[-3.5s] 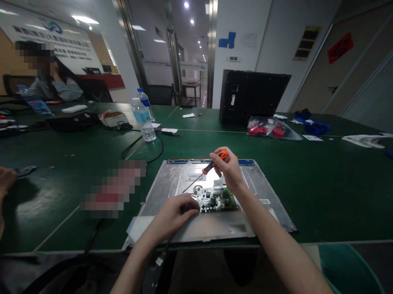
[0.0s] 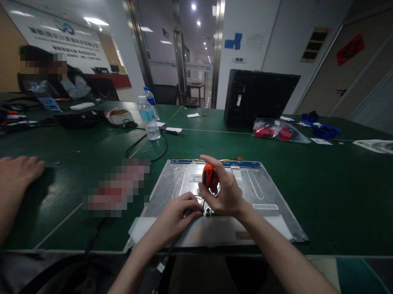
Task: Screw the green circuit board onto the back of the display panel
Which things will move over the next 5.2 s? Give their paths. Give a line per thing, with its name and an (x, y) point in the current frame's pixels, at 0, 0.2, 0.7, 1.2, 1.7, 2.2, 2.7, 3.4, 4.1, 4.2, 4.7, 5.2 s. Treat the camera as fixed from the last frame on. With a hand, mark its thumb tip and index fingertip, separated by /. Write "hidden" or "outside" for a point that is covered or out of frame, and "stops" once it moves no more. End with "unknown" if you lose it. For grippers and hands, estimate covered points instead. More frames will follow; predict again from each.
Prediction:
right hand: (202, 187)/(200, 159) (200, 186)/(200, 160) (198, 189)/(201, 164) (199, 188)/(202, 165) (202, 190)/(203, 166) (198, 186)/(204, 167) (202, 183)/(207, 168) (200, 185)/(203, 166) stops

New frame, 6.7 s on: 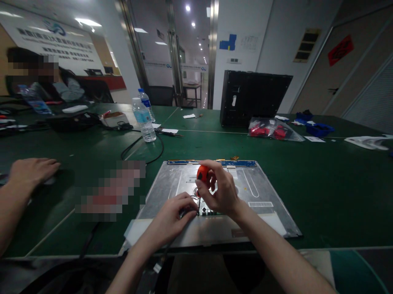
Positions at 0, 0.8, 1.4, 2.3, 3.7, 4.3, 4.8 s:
right hand: (198, 183)/(198, 166) (193, 187)/(196, 171) (199, 186)/(194, 166) (193, 189)/(198, 172) (194, 187)/(196, 174) (198, 186)/(193, 168) (190, 188)/(202, 178)

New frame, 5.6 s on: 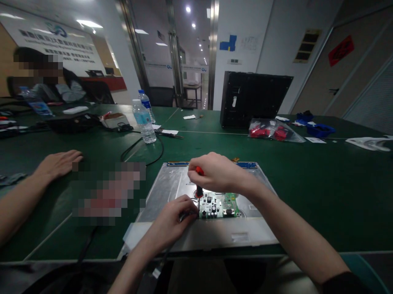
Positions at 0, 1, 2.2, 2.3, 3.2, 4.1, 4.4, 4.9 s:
right hand: (189, 175)/(194, 182) (185, 185)/(201, 183) (184, 189)/(193, 184) (188, 191)/(190, 183) (188, 198)/(196, 188) (190, 194)/(198, 188) (187, 196)/(197, 184) (191, 193)/(195, 184)

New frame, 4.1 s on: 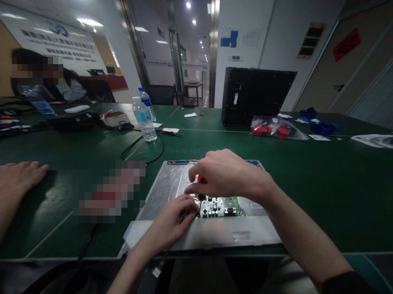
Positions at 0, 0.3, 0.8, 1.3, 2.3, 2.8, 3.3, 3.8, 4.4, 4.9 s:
right hand: (190, 192)/(198, 186) (187, 195)/(196, 182) (191, 191)/(195, 182) (192, 195)/(191, 181) (191, 190)/(194, 182) (192, 195)/(193, 185) (200, 190)/(198, 187) (199, 185)/(197, 185) (198, 186)/(196, 180) (188, 192)/(200, 181)

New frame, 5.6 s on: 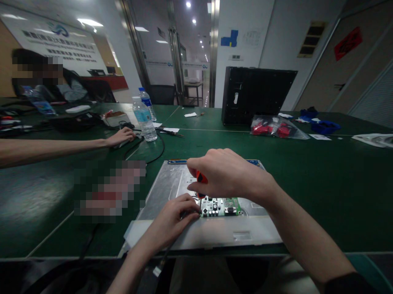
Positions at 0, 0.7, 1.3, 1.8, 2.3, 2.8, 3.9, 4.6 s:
orange and black screwdriver: (201, 192) (205, 189) (238, 180) (241, 184) stops
left hand: (197, 214)/(201, 219) (197, 214)/(201, 215) (92, 238)/(88, 223) (94, 234)/(95, 212) (92, 225)/(93, 203) (104, 191)/(110, 182) (85, 213)/(85, 194) (106, 215)/(108, 205)
right hand: (191, 188)/(195, 178) (194, 184)/(199, 174) (243, 185)/(238, 181) (246, 190)/(240, 186) stops

